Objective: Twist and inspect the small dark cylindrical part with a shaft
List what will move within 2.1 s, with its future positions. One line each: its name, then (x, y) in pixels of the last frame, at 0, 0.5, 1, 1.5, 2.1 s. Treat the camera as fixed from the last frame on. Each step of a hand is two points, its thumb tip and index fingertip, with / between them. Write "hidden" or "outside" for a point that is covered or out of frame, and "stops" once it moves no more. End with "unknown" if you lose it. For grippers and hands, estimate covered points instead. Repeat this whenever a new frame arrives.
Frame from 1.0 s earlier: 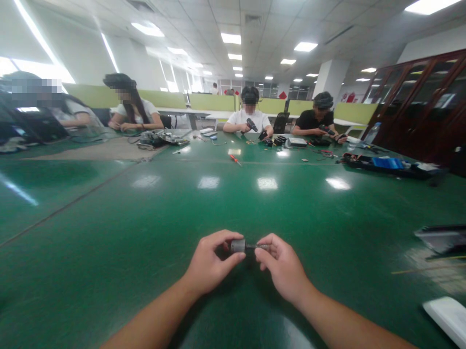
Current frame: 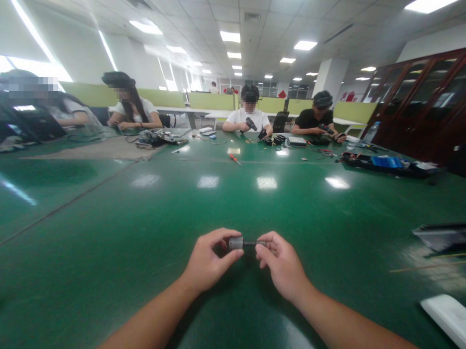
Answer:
small dark cylindrical metal part with a shaft: (240, 243) (239, 243) (238, 242) (238, 240) (234, 235)
left hand: (242, 250)/(242, 238) (242, 249)/(240, 237) (241, 248)/(239, 236) (240, 247)/(239, 235) (238, 241)/(235, 231)
right hand: (256, 245)/(257, 247) (258, 242)/(259, 245) (258, 240)/(259, 244) (260, 238)/(260, 242) (271, 230)/(266, 246)

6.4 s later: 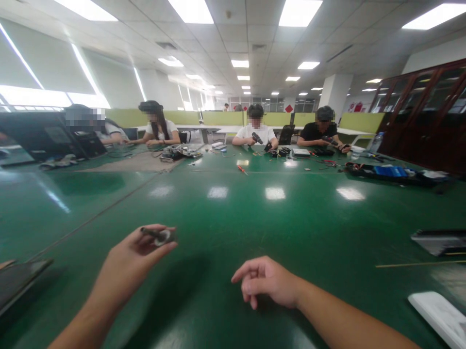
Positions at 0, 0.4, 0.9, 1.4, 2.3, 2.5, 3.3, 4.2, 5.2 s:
small dark cylindrical metal part with a shaft: (161, 237) (240, 241) (245, 249) stops
left hand: (190, 234)/(180, 226) (243, 248)/(246, 236) (245, 256)/(247, 246) stops
right hand: (240, 292)/(235, 286) (257, 252)/(257, 235) (257, 261)/(251, 247) (255, 260)/(252, 255) (254, 259)/(252, 256) (254, 259)/(252, 255) (255, 258)/(253, 255) (254, 256)/(254, 255) (254, 254)/(255, 254)

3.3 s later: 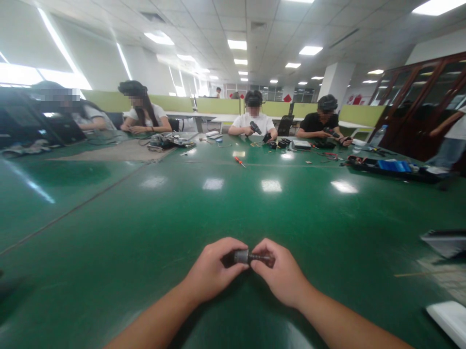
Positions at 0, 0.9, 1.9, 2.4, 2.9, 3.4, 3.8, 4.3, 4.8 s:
small dark cylindrical metal part with a shaft: (245, 257) (244, 256) (244, 254) (244, 255) (243, 253) (241, 251) (240, 250) stops
left hand: (245, 264)/(248, 253) (245, 264)/(248, 252) (244, 263)/(246, 251) (244, 262)/(246, 250) (244, 260)/(246, 248) (244, 258)/(244, 245) (243, 256)/(243, 244) stops
right hand: (255, 263)/(254, 260) (254, 262)/(254, 260) (254, 259)/(255, 259) (254, 257)/(255, 258) (255, 255)/(256, 257) (256, 252)/(257, 255) (257, 251)/(258, 253) (258, 249)/(258, 251) (259, 247)/(259, 250)

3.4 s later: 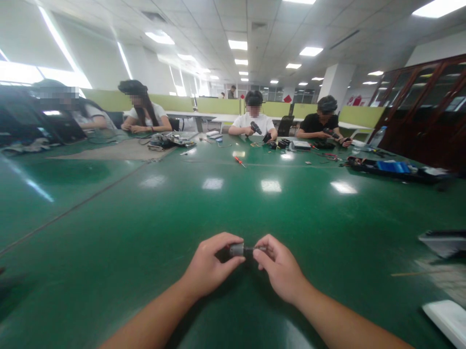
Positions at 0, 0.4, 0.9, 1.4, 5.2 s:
small dark cylindrical metal part with a shaft: (240, 250) (239, 249) (238, 248) (237, 247) outside
right hand: (255, 252)/(256, 254) (256, 250)/(257, 253) (257, 248)/(257, 250) (258, 247)/(258, 249) (235, 334)/(226, 303)

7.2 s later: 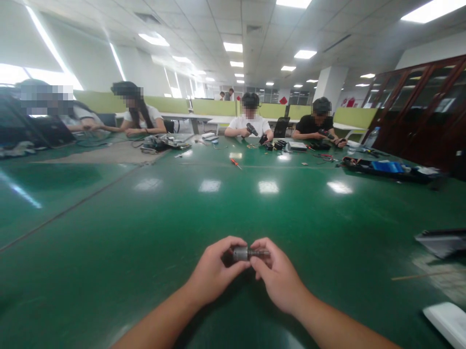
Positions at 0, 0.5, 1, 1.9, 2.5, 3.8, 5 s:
right hand: (251, 259)/(250, 254) (251, 256)/(250, 258) (252, 255)/(252, 258) (254, 254)/(254, 256) (252, 254)/(254, 256) (253, 251)/(254, 254) (257, 244)/(256, 250)

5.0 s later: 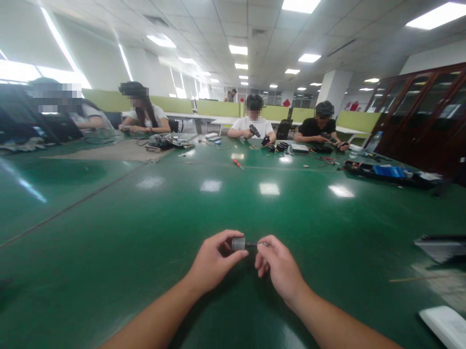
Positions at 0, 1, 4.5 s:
right hand: (257, 242)/(256, 247) (259, 239)/(259, 246) (246, 292)/(230, 295)

